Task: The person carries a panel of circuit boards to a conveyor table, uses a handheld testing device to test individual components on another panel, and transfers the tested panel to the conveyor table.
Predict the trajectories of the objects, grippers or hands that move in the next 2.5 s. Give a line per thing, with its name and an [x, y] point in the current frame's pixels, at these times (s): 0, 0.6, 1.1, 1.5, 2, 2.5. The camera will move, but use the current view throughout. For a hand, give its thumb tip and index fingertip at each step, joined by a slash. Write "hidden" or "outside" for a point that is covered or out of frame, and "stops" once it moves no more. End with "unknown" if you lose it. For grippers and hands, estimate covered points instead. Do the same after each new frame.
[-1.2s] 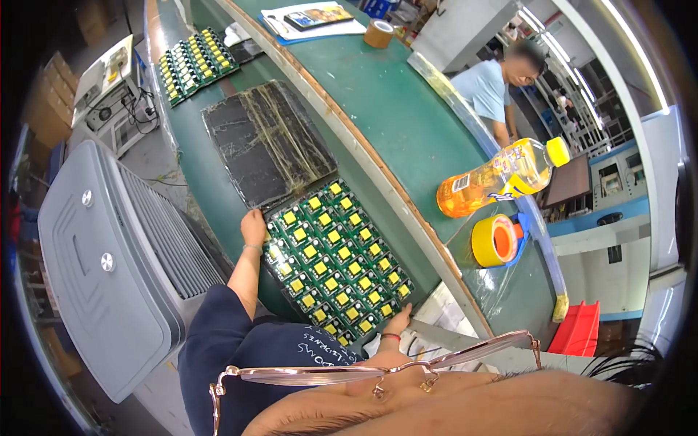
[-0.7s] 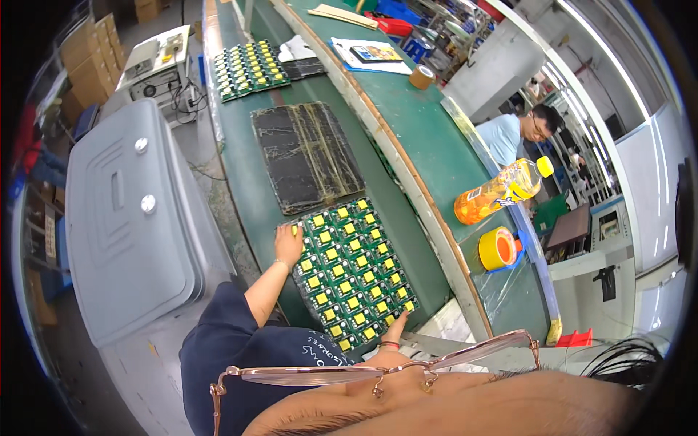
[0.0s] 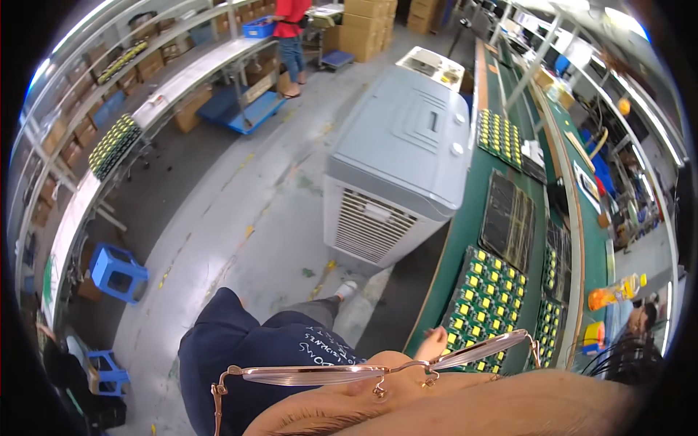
left hand: [266, 305]/[261, 309] [216, 324]/[218, 330] [198, 274]/[202, 277] [178, 267]/[181, 271] [163, 138]/[163, 141] [161, 109]/[150, 107]
right hand: [438, 328]/[438, 326] [238, 219]/[236, 213] [120, 76]/[114, 77] [136, 42]/[134, 40] [152, 24]/[151, 27] [174, 73]/[175, 73]

